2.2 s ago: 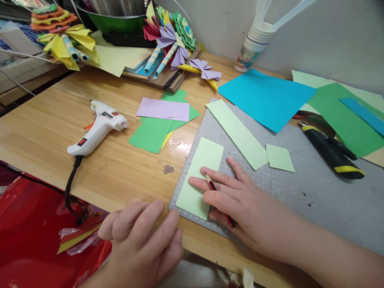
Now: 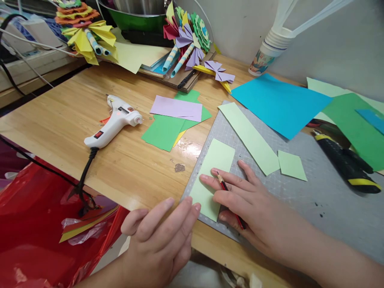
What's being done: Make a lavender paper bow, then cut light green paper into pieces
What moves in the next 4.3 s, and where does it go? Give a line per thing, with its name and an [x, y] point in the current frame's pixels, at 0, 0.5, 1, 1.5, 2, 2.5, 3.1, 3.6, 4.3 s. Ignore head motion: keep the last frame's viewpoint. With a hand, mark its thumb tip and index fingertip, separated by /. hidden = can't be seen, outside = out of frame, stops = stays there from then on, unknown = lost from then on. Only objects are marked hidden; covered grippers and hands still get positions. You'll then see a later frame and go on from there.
red and black pencil: [230, 200] [229, 197] [230, 194] [230, 194] [230, 194] [270, 137] [240, 133] [242, 135] [238, 140]
left hand: [184, 227]/[197, 210] [184, 227]/[198, 209] [202, 244]/[205, 215] [206, 251]/[204, 212] [207, 248]/[207, 210] [207, 245]/[208, 211] [206, 240]/[208, 210] [205, 245]/[207, 212] [201, 249]/[208, 214]
right hand: [226, 209]/[218, 211] [221, 206]/[217, 207] [223, 205]/[217, 207] [224, 204]/[216, 203] [226, 202]/[214, 201] [246, 144]/[250, 139] [220, 140]/[232, 134] [224, 149]/[235, 140] [222, 150]/[230, 144]

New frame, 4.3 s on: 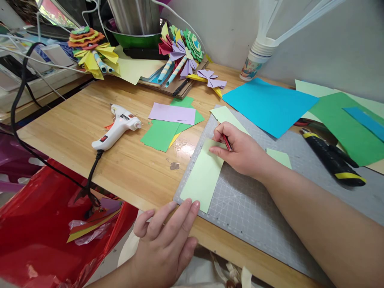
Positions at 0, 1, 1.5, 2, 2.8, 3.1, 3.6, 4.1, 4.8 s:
red and black pencil: [226, 140] [225, 139] [225, 139] [225, 138] [251, 125] [215, 161] [215, 176] stops
left hand: [192, 236]/[199, 205] [192, 234]/[200, 205] [192, 234]/[199, 206] [192, 230]/[200, 207] [200, 224]/[200, 209] [200, 221]/[200, 209] [195, 217]/[198, 209] stops
right hand: [213, 150]/[219, 144] [212, 148]/[218, 142] [212, 148]/[218, 142] [211, 149]/[218, 141] [231, 126]/[224, 120] [199, 164]/[197, 164] [204, 179]/[209, 181] stops

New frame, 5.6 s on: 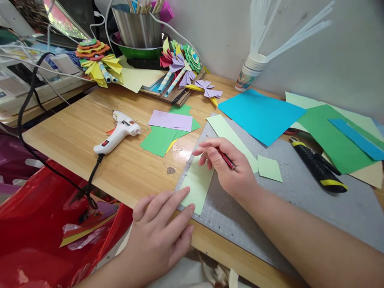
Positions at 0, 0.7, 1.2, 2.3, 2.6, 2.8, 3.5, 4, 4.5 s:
red and black pencil: [226, 158] [218, 157] [319, 182] [280, 202] [267, 199] [265, 198] [262, 197] [260, 194] [261, 191]
light green paper rectangle: [199, 181] [197, 187] [238, 186] [226, 185] [223, 183] stops
left hand: [190, 220]/[193, 209] [181, 221]/[193, 209] [217, 201]/[215, 199] [225, 190]/[222, 187] [224, 187]/[220, 180] [222, 185]/[221, 179] [235, 203]/[240, 201] [232, 208]/[238, 204] [230, 208]/[237, 205]
right hand: [208, 152]/[203, 152] [200, 174]/[210, 157] [276, 185]/[305, 181] [268, 205]/[281, 214] [264, 202]/[269, 211] [262, 200]/[266, 210] [260, 199]/[257, 205] [258, 197]/[255, 203] [260, 194]/[259, 201]

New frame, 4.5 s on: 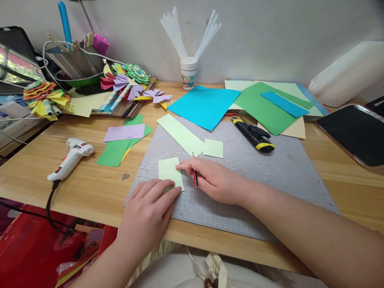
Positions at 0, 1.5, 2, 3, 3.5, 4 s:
red and black pencil: [195, 174] [195, 173] [194, 178] [194, 180] [186, 205] [188, 206]
left hand: [173, 195]/[180, 191] [173, 197]/[181, 191] [176, 203]/[182, 194] [158, 202]/[165, 195] [157, 205]/[165, 200] [158, 205]/[164, 201]
right hand: [197, 176]/[192, 182] [197, 176]/[188, 180] [193, 179]/[189, 186] [195, 183]/[186, 186] [187, 210]/[183, 213] [194, 207]/[188, 215]

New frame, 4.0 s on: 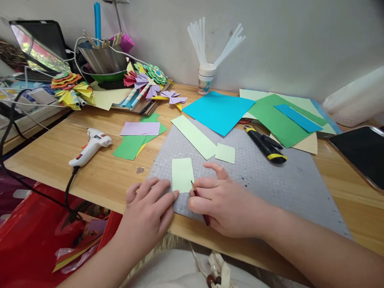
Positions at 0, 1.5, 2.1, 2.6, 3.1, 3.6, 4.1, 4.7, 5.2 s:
red and black pencil: [200, 204] [230, 166] [235, 175] [225, 187] [226, 191] [229, 188] [236, 159] [264, 138] [258, 147]
light green paper rectangle: [183, 175] [184, 175] [195, 189] [209, 217] [216, 224] [213, 219] [194, 171] [227, 143] [221, 156]
small torn light green paper piece: hidden hidden hidden hidden hidden hidden hidden [182, 149] [197, 152]
left hand: [172, 200]/[177, 197] [188, 188]/[183, 170] [197, 187]/[182, 184] [200, 195]/[193, 195] [206, 203]/[195, 213] [204, 193]/[193, 204] [168, 156]/[160, 167] [182, 138]/[178, 147] unknown
right hand: [206, 206]/[200, 212] [221, 170]/[223, 172] [213, 192]/[226, 181] [210, 205]/[219, 194] [208, 207]/[219, 199] [208, 199]/[221, 192] [216, 161]/[228, 160] [245, 136]/[259, 138] [241, 148]/[252, 145]

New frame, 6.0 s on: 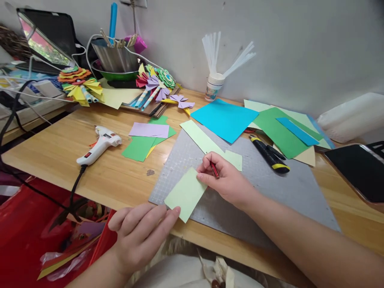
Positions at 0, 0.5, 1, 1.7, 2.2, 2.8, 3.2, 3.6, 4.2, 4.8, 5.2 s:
red and black pencil: [213, 167] [187, 158] [187, 156] [192, 157] [191, 160] [184, 172] [187, 171] [189, 170] [189, 169] stops
light green paper rectangle: [187, 194] [169, 184] [168, 185] [169, 186] [169, 186] [167, 184] [169, 187] stops
left hand: [163, 215]/[176, 212] [156, 206]/[164, 200] [153, 213]/[163, 202] [152, 212]/[163, 202] [152, 208]/[163, 202] [153, 211]/[165, 200] [153, 219]/[164, 205] [158, 220]/[167, 203] [158, 223]/[165, 204] [157, 222]/[165, 201] [157, 222]/[165, 201]
right hand: [197, 176]/[207, 170] [174, 168]/[179, 162] [176, 164]/[181, 160] [180, 156]/[181, 159] [179, 160]/[181, 161] [178, 175]/[181, 171] [180, 177]/[182, 174] [181, 176]/[184, 174] [181, 176]/[185, 172] [180, 173]/[183, 170] [181, 173]/[183, 170]

